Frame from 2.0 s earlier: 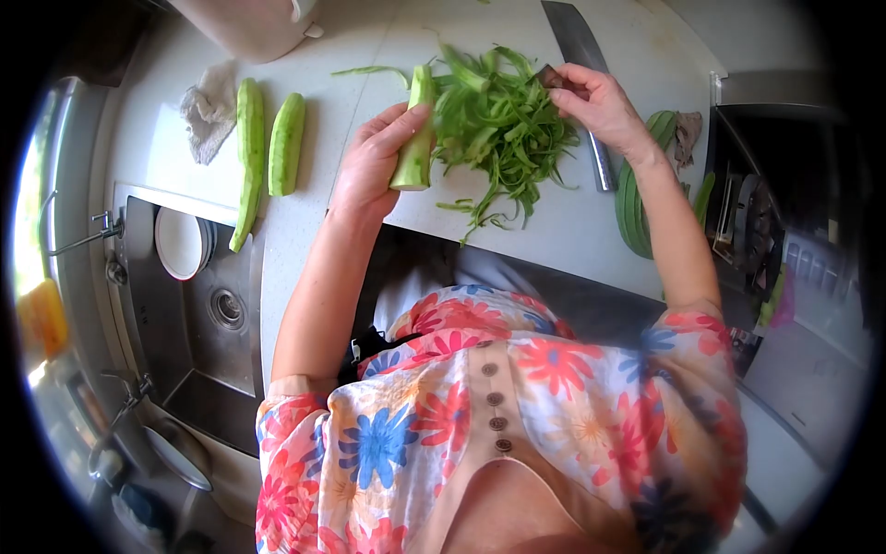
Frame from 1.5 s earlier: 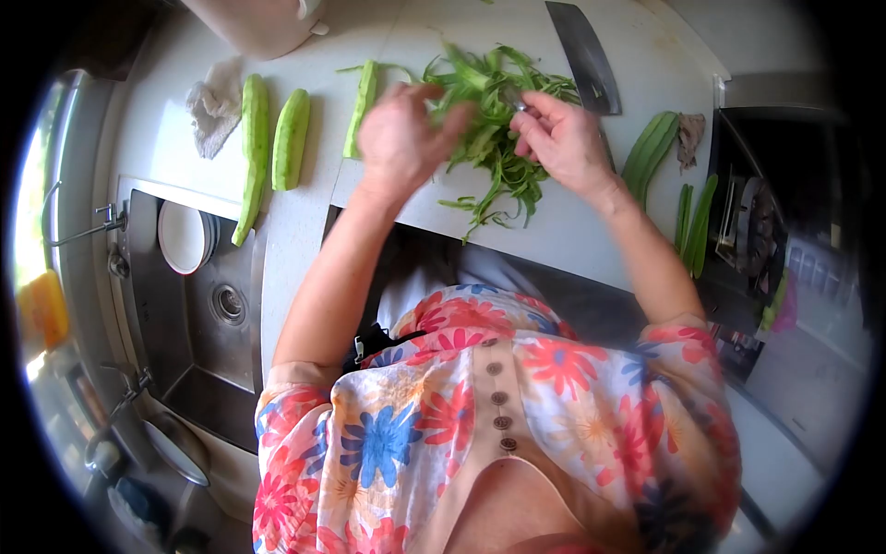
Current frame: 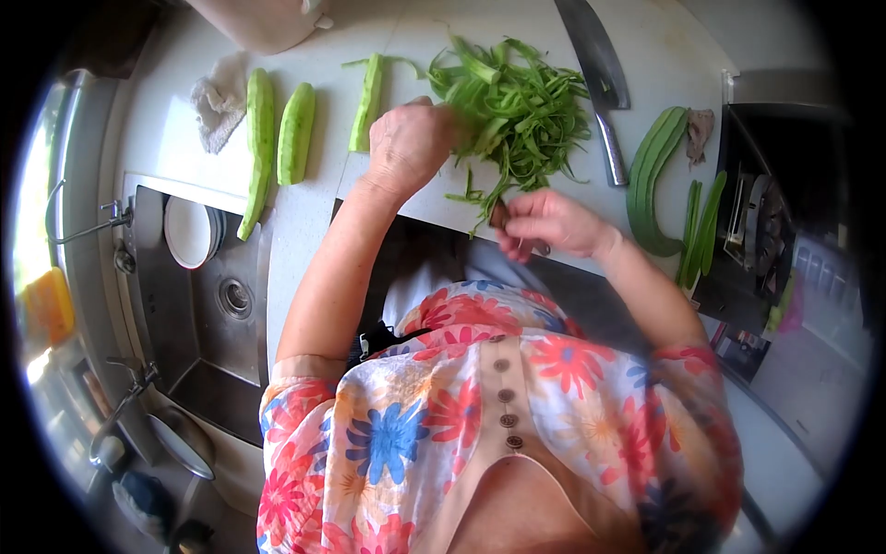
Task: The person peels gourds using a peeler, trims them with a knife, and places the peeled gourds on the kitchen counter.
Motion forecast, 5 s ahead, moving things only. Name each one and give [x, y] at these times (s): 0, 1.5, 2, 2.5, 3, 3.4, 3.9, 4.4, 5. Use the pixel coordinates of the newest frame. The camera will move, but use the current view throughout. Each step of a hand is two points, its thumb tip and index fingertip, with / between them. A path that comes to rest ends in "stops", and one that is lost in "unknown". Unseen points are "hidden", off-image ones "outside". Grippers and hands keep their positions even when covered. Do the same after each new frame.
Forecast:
short tapered peeled gourd piece: [367, 104] [421, 119] [424, 103] [434, 113] [445, 119] [441, 127] [407, 119] [419, 126] [424, 140]
small metal peeler: [504, 219] [446, 180] [461, 155] [452, 167] [463, 168] [484, 124] [534, 100] [476, 170] [453, 176]
pile of green peels: [515, 111] [485, 99] stops
left hand: [452, 123]/[450, 122] [404, 82]/[430, 86] [405, 72]/[420, 69] [419, 80]/[440, 69] [431, 85]/[450, 80] [431, 91]/[450, 93] [396, 86]/[433, 87] [401, 96]/[451, 92] [402, 108]/[444, 103]
right hand: [510, 226]/[495, 230] [436, 167]/[463, 159] [448, 141]/[478, 137] [439, 158]/[472, 140] [447, 157]/[475, 143] [474, 114]/[505, 109] [527, 110]/[532, 91] [471, 159]/[486, 145] [450, 165]/[466, 148]

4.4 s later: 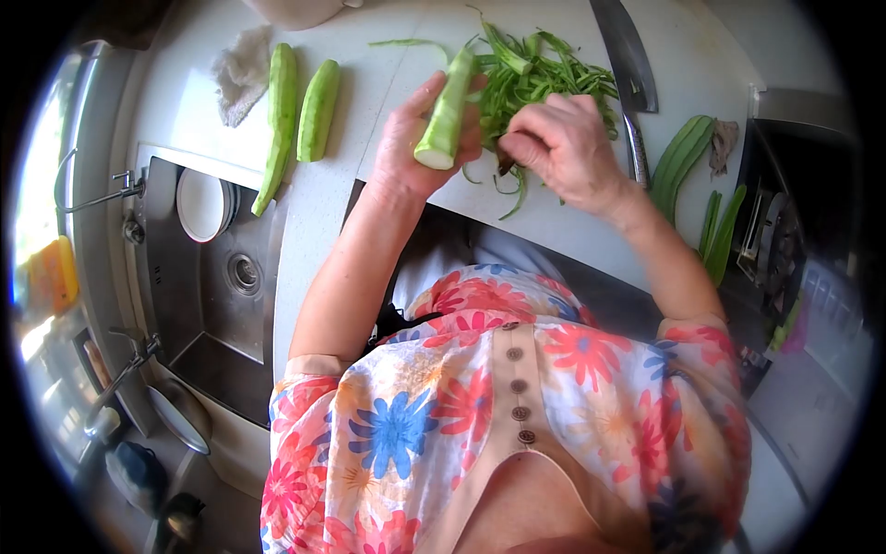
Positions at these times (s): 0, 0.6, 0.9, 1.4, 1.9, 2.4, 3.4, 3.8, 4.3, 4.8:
short tapered peeled gourd piece: [447, 111] [452, 125] [458, 128] [366, 88] [356, 99] stops
small metal peeler: [504, 161] [481, 164] [509, 140] [524, 119] [523, 129] [527, 206] [659, 207] [702, 231] [719, 245] [725, 214]
long curved ridged gourd: [666, 183] [666, 183] [666, 183] [666, 183] [666, 183] [666, 183] [666, 183] [666, 183] [652, 205] [640, 180]
pile of green peels: [534, 83] [534, 83] [534, 83] [534, 83] [534, 83] [531, 103] [543, 70] stops
left hand: [431, 79]/[482, 79] [432, 92]/[474, 90] [443, 91]/[489, 101] [372, 116]/[353, 79] [510, 132]/[489, 129] [457, 158]/[460, 132] [500, 144]/[494, 130] [538, 114]/[543, 93] [678, 185]/[682, 127] [690, 134]/[694, 143]
right hand: [500, 148]/[515, 136] [479, 153]/[496, 137] [500, 131]/[521, 125] [528, 120]/[535, 118] [530, 135]/[529, 125] [538, 217]/[534, 193] [656, 222]/[651, 209] [695, 246]/[694, 232] [712, 255]/[713, 242] [725, 223]/[721, 202]

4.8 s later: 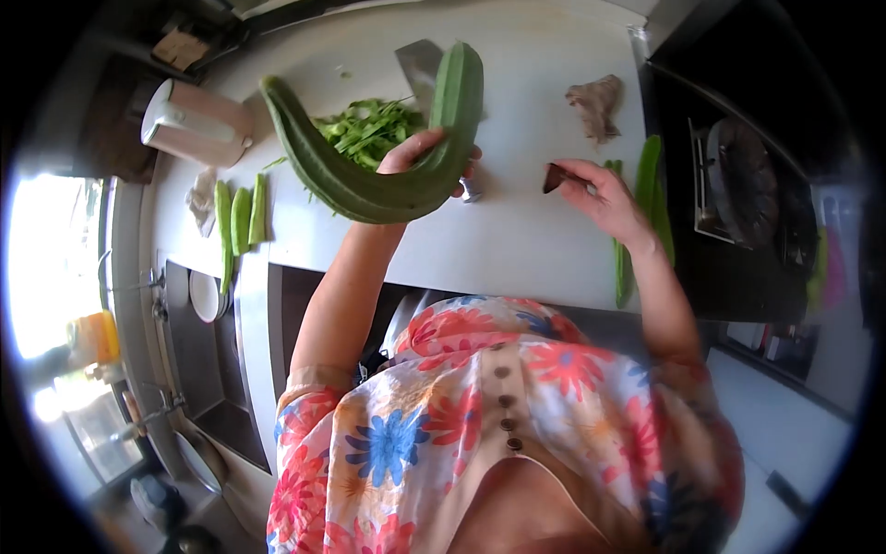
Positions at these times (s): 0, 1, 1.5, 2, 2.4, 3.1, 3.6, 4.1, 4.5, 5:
small metal peeler: [556, 177] [291, 210] [334, 122] [300, 235] [317, 148] [317, 168] [324, 148] [338, 143] [315, 152] [311, 167]
long curved ridged gourd: [401, 197] [277, 300] [278, 290] [298, 279] [300, 281] [298, 281] [302, 288] [304, 294] [280, 274] [285, 271]
left hand: [431, 128]/[465, 130] [265, 233]/[290, 240] [259, 232]/[288, 230] [277, 212]/[307, 213] [275, 223]/[309, 221] [273, 230]/[310, 225] [281, 235]/[315, 227] [283, 247]/[319, 233] [255, 213]/[294, 210] [267, 213]/[302, 212]
right hand: [556, 187]/[549, 167] [279, 212]/[306, 188] [317, 122]/[350, 115] [287, 224]/[305, 199] [305, 154]/[336, 138] [304, 171]/[333, 148] [316, 151]/[348, 128] [333, 142]/[358, 124] [302, 155]/[317, 149] [300, 169]/[324, 150]

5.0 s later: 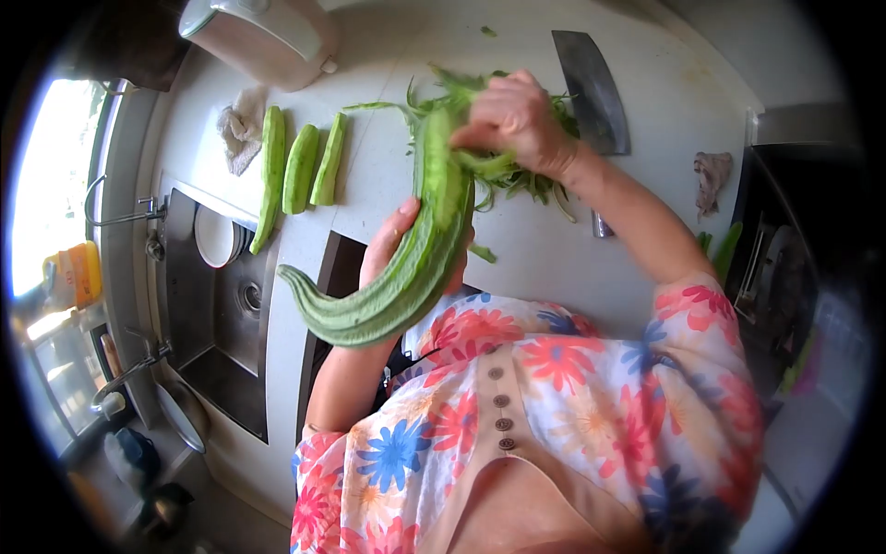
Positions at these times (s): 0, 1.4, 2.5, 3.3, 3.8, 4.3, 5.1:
small metal peeler: [468, 150] [446, 243] [459, 192] [478, 117] [420, 249] [450, 155] [538, 131]
long curved ridged gourd: [408, 284] [391, 270] [411, 285] [399, 278] [375, 267] [377, 266] [346, 276]
left hand: [402, 201]/[458, 215] [364, 201]/[430, 210] [381, 214]/[447, 229] [359, 224]/[459, 207] [357, 183]/[392, 219] [354, 200]/[452, 183] [318, 214]/[414, 187]
right hand: [452, 147]/[491, 134] [428, 218]/[476, 195] [436, 192]/[487, 167] [462, 105]/[469, 108] [405, 217]/[451, 194] [428, 136]/[465, 132] [518, 115]/[559, 114]

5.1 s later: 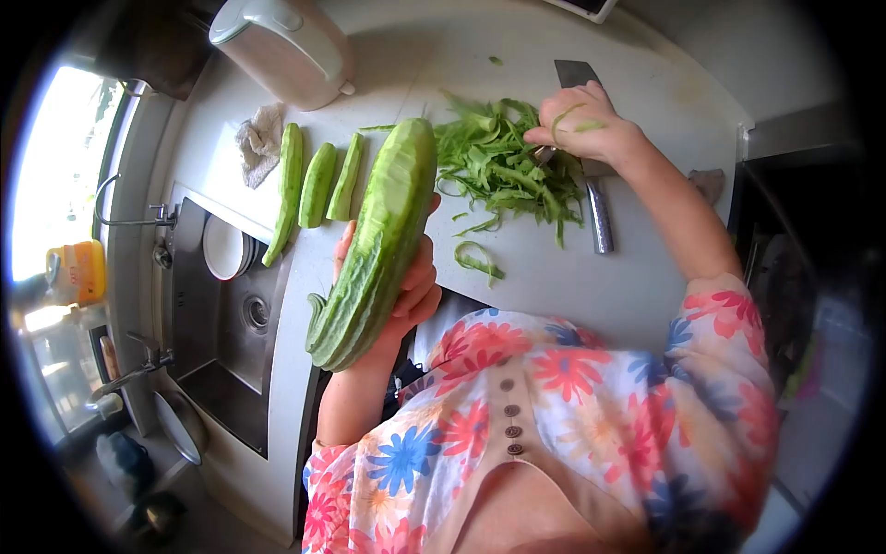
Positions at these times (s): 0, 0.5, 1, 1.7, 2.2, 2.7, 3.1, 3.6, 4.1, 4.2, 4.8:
small metal peeler: [544, 152] [472, 259] [468, 214] [420, 267] [440, 200] [442, 254] [470, 163] [470, 161] [505, 122] [489, 144] [467, 154]
long curved ridged gourd: [371, 277] [423, 318] [430, 280] [383, 322] [396, 304] [412, 300] [400, 300] [399, 303] [392, 311] [378, 302] [404, 300]
left hand: [347, 217]/[436, 198] [396, 213]/[402, 194] [182, 346]/[153, 296] [414, 347]/[389, 273] [422, 350]/[395, 271] [437, 351]/[398, 267] [421, 342]/[409, 269] [410, 366]/[412, 278] [395, 381]/[404, 292] [378, 360]/[396, 294] [409, 349]/[420, 281]
right hand: [527, 138]/[563, 137] [450, 231]/[409, 234] [438, 209]/[427, 217] [399, 256]/[439, 236] [425, 200]/[471, 178] [426, 251]/[464, 217] [462, 165]/[463, 157] [454, 155]/[488, 155] [487, 116]/[498, 125] [475, 138]/[489, 143] [455, 159]/[490, 150]

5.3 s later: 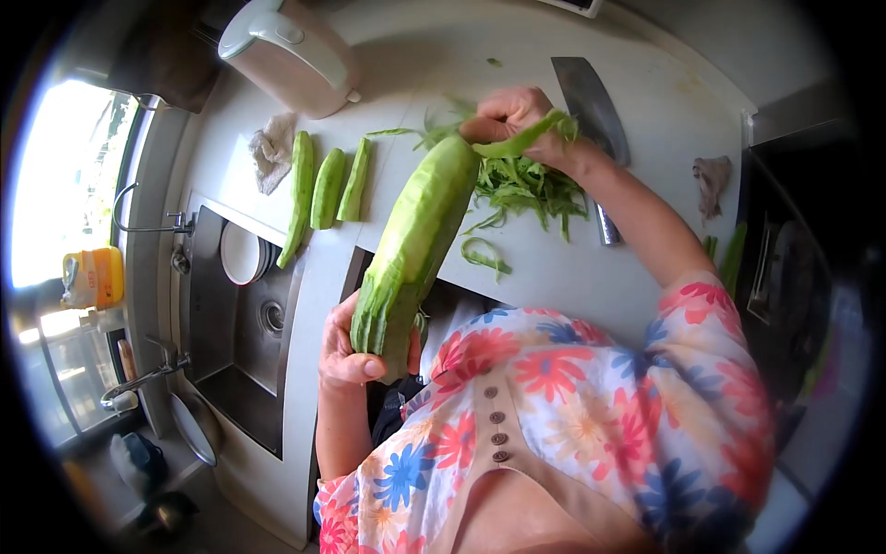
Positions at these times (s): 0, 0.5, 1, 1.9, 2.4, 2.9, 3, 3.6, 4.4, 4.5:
small metal peeler: [475, 141] [491, 111] [412, 202] [464, 155] [483, 126] [480, 123] [474, 121] [455, 147] [423, 167] [452, 145]
long curved ridged gourd: [392, 298] [375, 303] [364, 287] [357, 281] [356, 290] [371, 294] [360, 283] [345, 283] [370, 282] [374, 285]
left hand: [374, 368]/[407, 294] [363, 376]/[385, 294] [341, 296]/[383, 270] [330, 305]/[376, 269] [329, 322]/[377, 279] [346, 319]/[392, 279] [336, 318]/[383, 275] [310, 298]/[366, 265] [336, 282]/[389, 261] [339, 286]/[391, 261]
right hand: [464, 137]/[484, 132] [479, 105]/[504, 116] [400, 191]/[437, 179] [448, 149]/[482, 147] [463, 127]/[497, 131] [462, 117]/[497, 124] [464, 112]/[492, 116] [453, 136]/[461, 138] [412, 162]/[446, 155] [442, 135]/[472, 133]

